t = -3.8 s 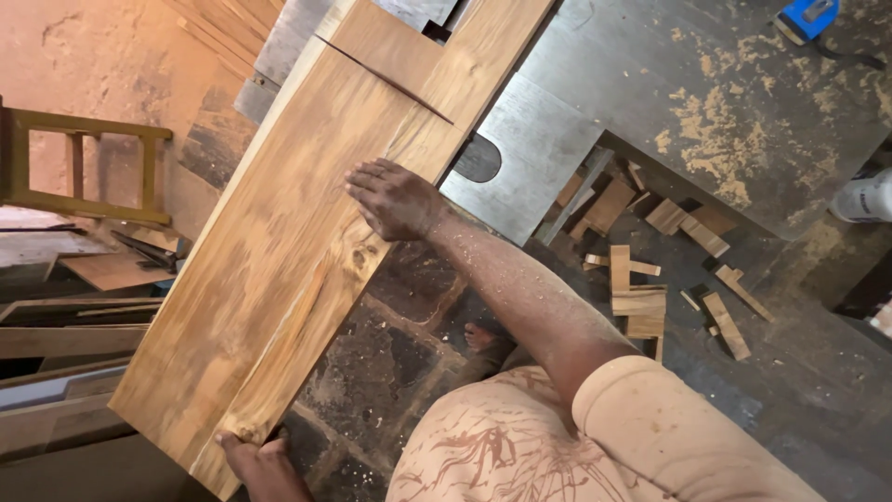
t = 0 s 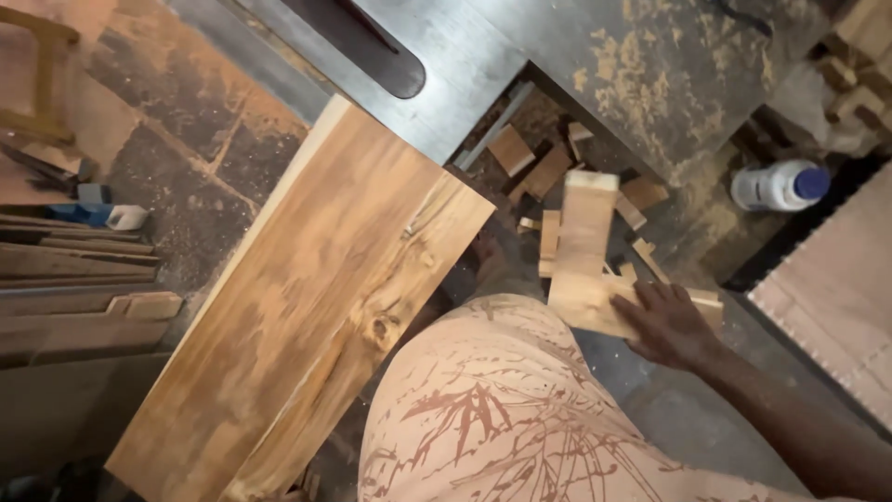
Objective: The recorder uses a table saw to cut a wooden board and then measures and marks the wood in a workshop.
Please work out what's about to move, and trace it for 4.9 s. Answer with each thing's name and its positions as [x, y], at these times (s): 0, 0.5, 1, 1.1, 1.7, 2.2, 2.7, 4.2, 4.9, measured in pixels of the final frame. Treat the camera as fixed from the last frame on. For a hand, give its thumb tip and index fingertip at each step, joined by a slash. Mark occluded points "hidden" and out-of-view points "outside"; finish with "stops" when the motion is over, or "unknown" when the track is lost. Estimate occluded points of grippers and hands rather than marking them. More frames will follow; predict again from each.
wide brown wooden board with a knot: hidden hidden [296, 309] [304, 311] [344, 296] [386, 309] [327, 337] [335, 369] outside
L-shaped wooden offcut: [592, 276] [560, 190] [520, 198] stops
right hand: [627, 334]/[611, 290] [578, 262]/[603, 205] [537, 243]/[558, 212] [534, 209]/[542, 192] [454, 228]/[455, 214] [453, 263]/[439, 243] [369, 395]/[339, 355] [313, 355]/[312, 351] outside

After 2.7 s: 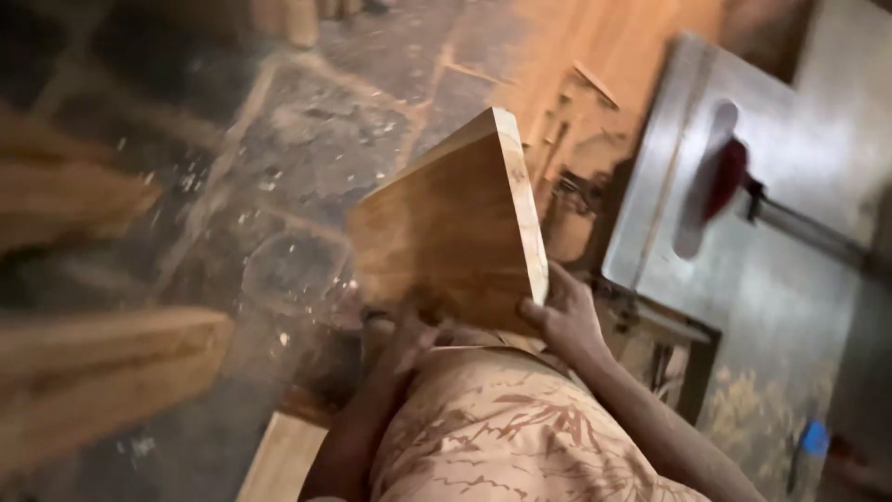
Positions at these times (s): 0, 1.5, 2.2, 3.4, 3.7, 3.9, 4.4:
wide brown wooden board with a knot: [449, 230] [356, 233] [128, 442] [109, 433] [120, 432] [117, 434] [51, 470]
left hand: [417, 301]/[430, 301] outside [388, 498]/[398, 483] [367, 362]/[379, 349] [411, 351]/[413, 335] [416, 386]/[420, 371] [392, 377]/[400, 375]
right hand: [525, 305]/[529, 264] [390, 213]/[387, 210] [111, 412]/[81, 401] [89, 429]/[78, 409] [96, 424]/[82, 404] [88, 426]/[72, 404] outside

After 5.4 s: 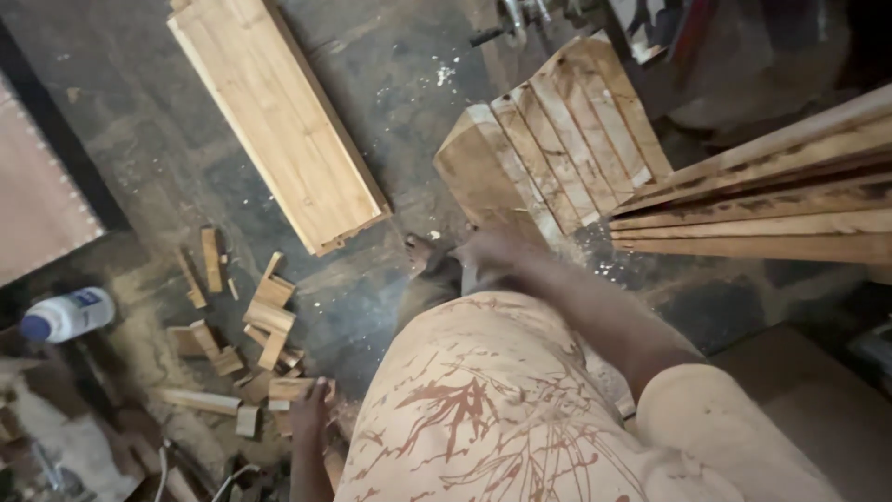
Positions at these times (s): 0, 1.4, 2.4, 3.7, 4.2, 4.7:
left hand: [322, 380]/[324, 380] [358, 374]/[353, 372] [375, 386]/[371, 386] [368, 375]/[359, 375] [346, 332]/[345, 332] [312, 340]/[325, 346]
right hand: [465, 265]/[469, 254] [598, 138]/[646, 93] [545, 178]/[572, 145] [624, 190]/[622, 202] [198, 65]/[201, 72] outside

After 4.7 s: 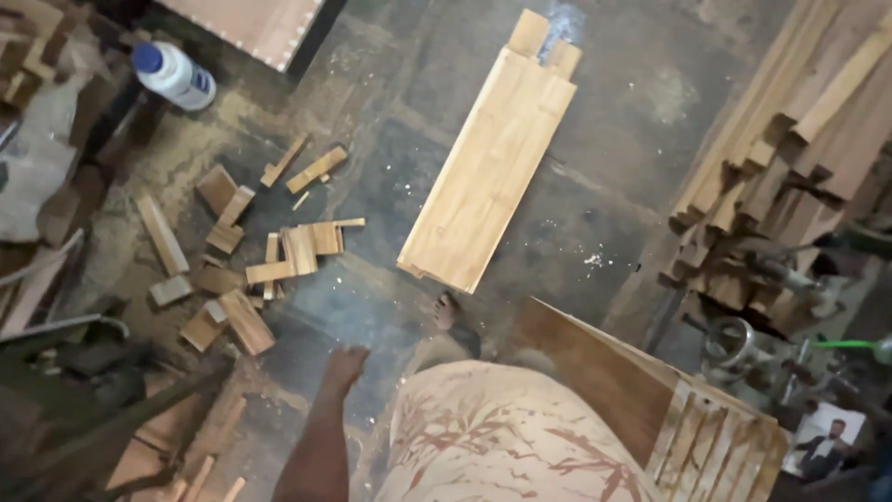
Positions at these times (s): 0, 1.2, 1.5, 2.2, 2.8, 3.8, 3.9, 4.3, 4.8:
pale wooden board with two end tabs: [488, 170] [503, 148] [509, 141] [488, 164] [400, 240] [264, 378] [239, 400] outside outside
right hand: [780, 302]/[757, 281] [563, 122]/[563, 119] [559, 104]/[558, 109] [568, 168]/[572, 179] [467, 194]/[482, 194] [298, 300]/[300, 290] [293, 319]/[298, 307] [183, 448]/[184, 421] outside

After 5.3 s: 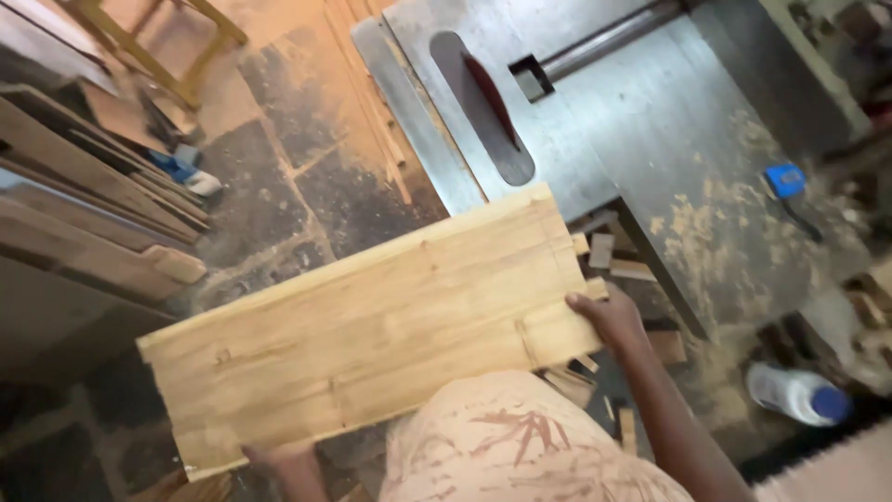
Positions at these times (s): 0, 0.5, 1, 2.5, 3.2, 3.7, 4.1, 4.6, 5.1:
pale wooden board with two end tabs: [369, 335] [383, 335] [387, 319] [386, 299] [380, 293] [379, 285] [380, 282] [392, 291] [390, 279]
left hand: [236, 437]/[247, 402] [266, 440]/[263, 429] [260, 430]/[270, 411] [254, 414]/[264, 393] [251, 407]/[266, 388] [248, 401]/[262, 382] [249, 398]/[263, 379] [251, 406]/[263, 385] [247, 400]/[264, 379]
right hand: [573, 303]/[584, 294] [514, 324]/[513, 282] [509, 315]/[516, 258] [498, 284]/[495, 257] [494, 275]/[489, 249] [490, 270]/[487, 243] [490, 264]/[486, 239] [495, 273]/[493, 246] [489, 263]/[488, 235]

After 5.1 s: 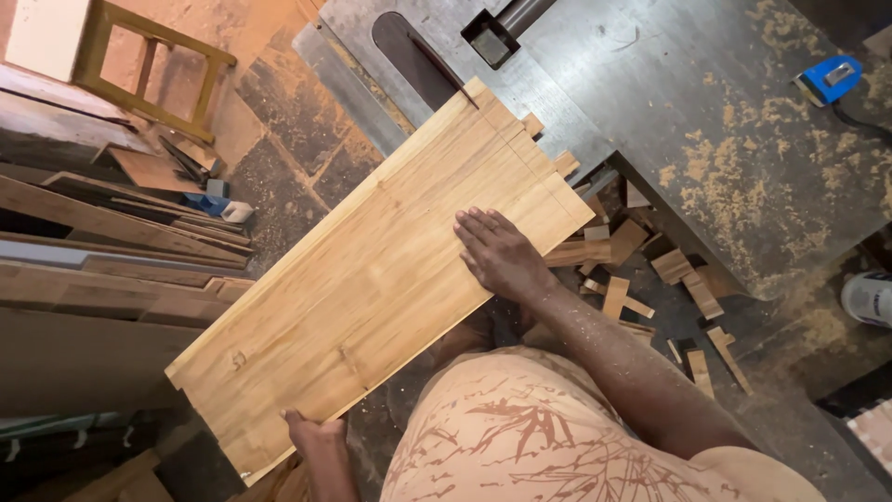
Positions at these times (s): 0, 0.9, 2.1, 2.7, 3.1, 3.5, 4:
pale wooden board with two end tabs: [379, 282] [373, 274] [363, 260] [359, 254] [355, 248] [354, 240] [346, 232]
left hand: [280, 410]/[294, 388] [273, 402]/[290, 375] [265, 388]/[284, 361] [260, 382]/[278, 353] [257, 379]/[276, 352] [254, 373]/[273, 347] [248, 366]/[269, 338]
right hand: [463, 255]/[457, 225] [456, 245]/[450, 215] [445, 228]/[441, 199] [440, 222]/[435, 193] [434, 214]/[430, 187] [429, 206]/[426, 179] [421, 199]/[418, 171]

